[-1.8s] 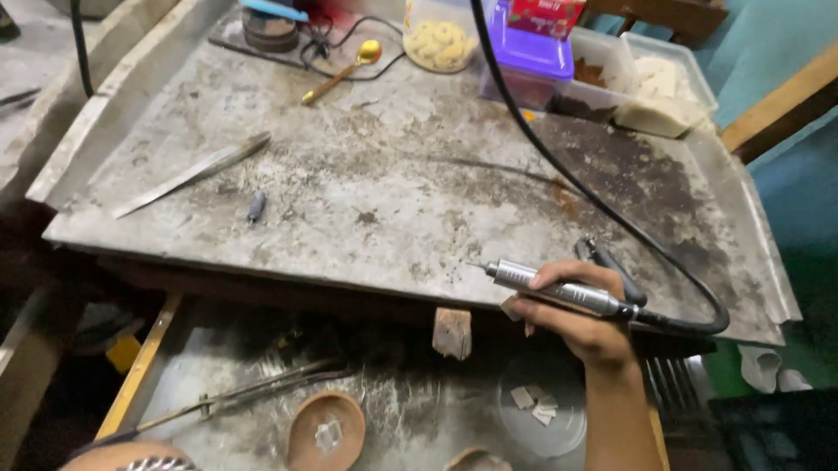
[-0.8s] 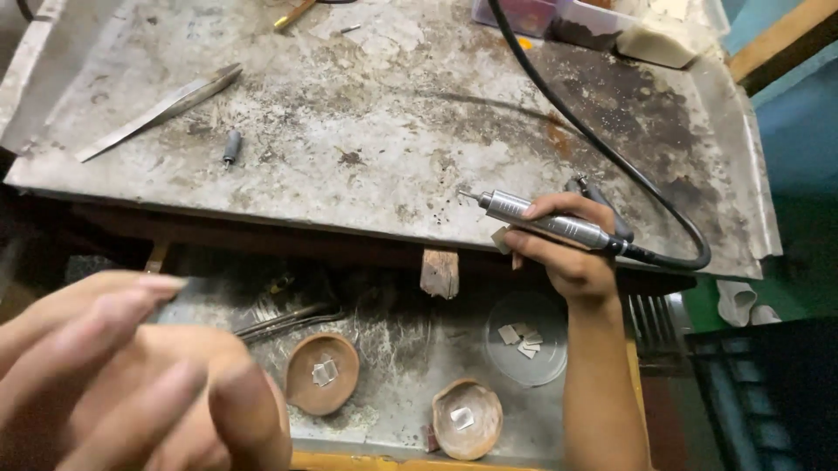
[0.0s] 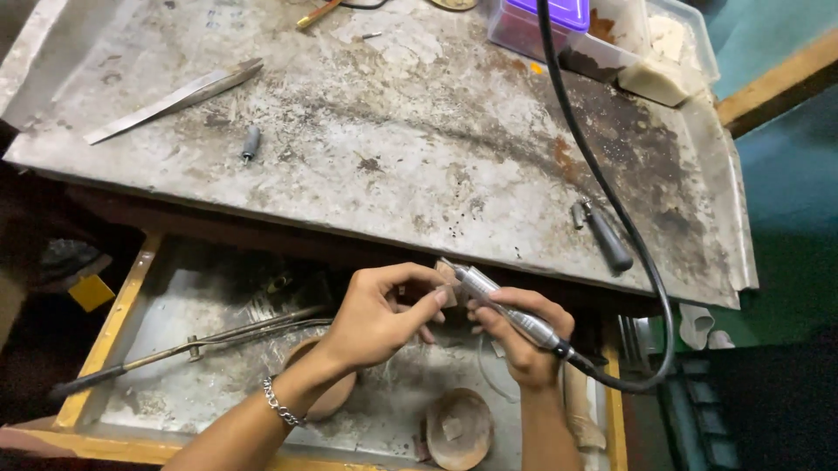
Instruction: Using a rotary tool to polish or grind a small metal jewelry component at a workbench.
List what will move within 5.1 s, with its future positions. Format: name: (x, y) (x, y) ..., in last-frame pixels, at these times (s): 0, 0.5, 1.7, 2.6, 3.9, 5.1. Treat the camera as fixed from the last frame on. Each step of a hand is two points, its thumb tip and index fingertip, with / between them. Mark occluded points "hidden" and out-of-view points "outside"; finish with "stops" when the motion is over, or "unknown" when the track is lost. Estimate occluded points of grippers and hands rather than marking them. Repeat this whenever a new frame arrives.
silver rotary tool handpiece with black cable: (511, 309) (543, 305) (553, 295) (553, 296) (541, 297) (538, 296)
small flat square metal piece: (448, 297) (439, 286) (455, 283) (455, 282) (448, 279) (453, 287)
left hand: (448, 293)/(453, 288) (432, 287)/(436, 269) (448, 286)/(453, 279) (438, 292)/(448, 282) (439, 285)/(445, 258) (447, 291)/(448, 277)
right hand: (484, 310)/(490, 296) (535, 303)/(535, 287) (553, 286)/(539, 285) (556, 286)/(543, 287) (544, 287)/(530, 286) (539, 285)/(527, 284)

